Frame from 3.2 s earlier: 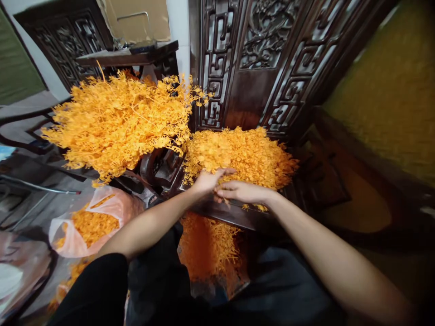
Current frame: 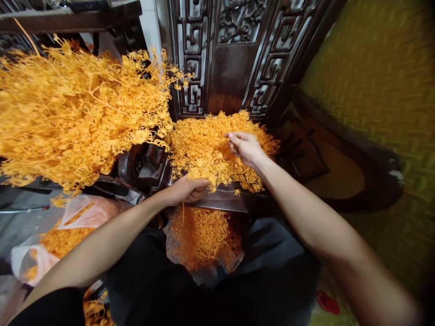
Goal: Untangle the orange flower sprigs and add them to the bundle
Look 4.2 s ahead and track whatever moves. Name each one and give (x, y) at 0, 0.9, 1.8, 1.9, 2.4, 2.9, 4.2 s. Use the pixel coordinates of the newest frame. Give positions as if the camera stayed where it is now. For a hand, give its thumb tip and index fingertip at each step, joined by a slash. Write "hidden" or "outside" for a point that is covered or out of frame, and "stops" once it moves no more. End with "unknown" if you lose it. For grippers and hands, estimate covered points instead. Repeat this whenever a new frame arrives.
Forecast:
orange flower sprig: (205, 173) (211, 168) (212, 169) (214, 168) (214, 175) (215, 176) (214, 164)
left hand: (212, 181)/(194, 190) (221, 172)/(203, 184) (224, 177)/(205, 185) (225, 179)/(206, 185) (228, 187)/(209, 190) (225, 184)/(206, 189) (222, 166)/(205, 179)
right hand: (224, 132)/(225, 140) (211, 146)/(213, 161) (237, 134)/(238, 142) (238, 133)/(238, 143) (221, 159)/(221, 156) (250, 131)/(255, 133) (239, 137)/(242, 143)

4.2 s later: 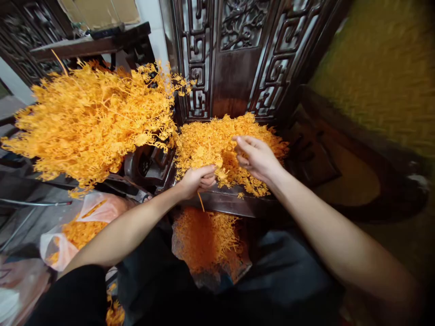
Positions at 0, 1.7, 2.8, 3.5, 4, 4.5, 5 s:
orange flower sprig: (211, 166) (212, 176) (209, 170) (206, 167) (210, 164) (204, 170) (209, 175)
left hand: (218, 167)/(202, 180) (214, 185)/(208, 189) (210, 164)/(194, 180) (211, 174)/(192, 185) (211, 165)/(193, 174) (209, 173)/(189, 182) (222, 187)/(205, 187)
right hand: (235, 140)/(240, 145) (216, 169)/(213, 151) (216, 156)/(214, 156) (216, 162)/(213, 158) (223, 147)/(229, 151) (239, 149)/(237, 147) (207, 181)/(205, 177)

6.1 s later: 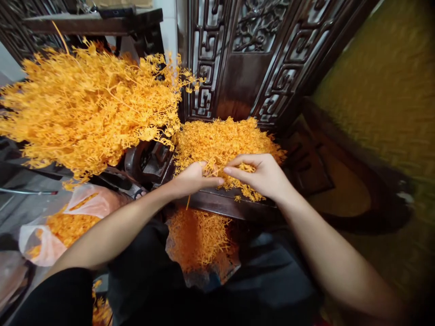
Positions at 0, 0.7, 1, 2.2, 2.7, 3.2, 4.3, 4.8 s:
orange flower sprig: (212, 173) (215, 178) (227, 189) (217, 179) (220, 172) (209, 178) (208, 175) hidden
left hand: (223, 182)/(216, 180) (221, 176)/(215, 196) (225, 192)/(214, 203) (220, 182)/(213, 185) (220, 172)/(211, 182) (216, 164)/(206, 176) (209, 169)/(202, 181) (200, 248)/(196, 230)
right hand: (224, 169)/(224, 168) (235, 163)/(229, 161) (225, 187)/(218, 186) (221, 181)/(222, 183) (225, 168)/(229, 167) (241, 141)/(246, 152) (222, 155)/(224, 157) (269, 127)/(262, 131)

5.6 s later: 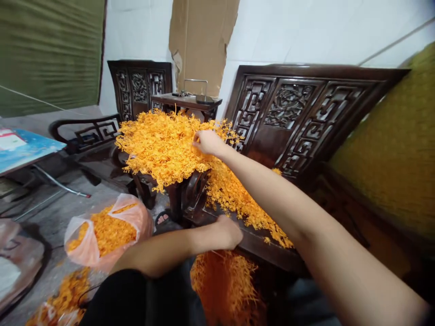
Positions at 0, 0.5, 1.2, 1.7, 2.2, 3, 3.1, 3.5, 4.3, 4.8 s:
orange flower sprig: hidden (198, 135) (307, 62) (377, 162) (285, 196) (283, 207) (285, 209) (286, 207) (278, 229) (277, 228)
left hand: (231, 242)/(231, 241) (190, 150)/(181, 125) (211, 132)/(199, 124) (322, 165)/(327, 138) (263, 196)/(265, 187) (283, 192)/(286, 185) (284, 189)/(285, 181) (283, 188)/(277, 193) (280, 198)/(273, 200) (274, 195)/(264, 197)
right hand: (195, 141)/(196, 138) (201, 141)/(200, 140) (303, 39)/(295, 37) (344, 169)/(337, 160) (293, 203)/(287, 193) (281, 206)/(287, 184) (277, 206)/(288, 181) (283, 206)/(281, 183) (273, 205)/(261, 186) (269, 221)/(268, 219)

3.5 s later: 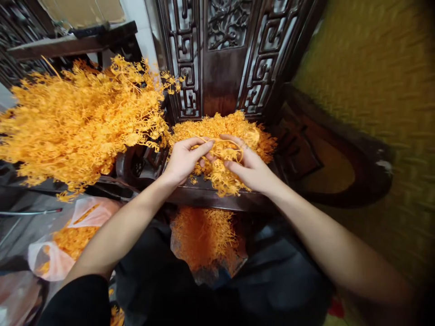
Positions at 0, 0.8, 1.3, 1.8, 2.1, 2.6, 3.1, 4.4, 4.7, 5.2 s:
orange flower sprig: (224, 163) (215, 193) (218, 191) (229, 178) (229, 184) (238, 178) (230, 190) (206, 160) (220, 163) (214, 165)
left hand: (216, 142)/(213, 149) (215, 156)/(211, 159) (209, 154)/(201, 160) (208, 150)/(195, 162) (221, 169)/(216, 165) (203, 143)/(206, 136) (218, 178)/(227, 164) (200, 163)/(192, 181) (214, 160)/(209, 177) (209, 164)/(198, 179)
right hand: (221, 162)/(217, 134) (205, 168)/(195, 147) (212, 184)/(210, 183) (216, 173)/(216, 171) (218, 179)/(219, 177) (232, 172)/(235, 175) (221, 188)/(217, 180) (228, 145)/(224, 138) (222, 129)/(229, 144) (224, 141)/(228, 141)

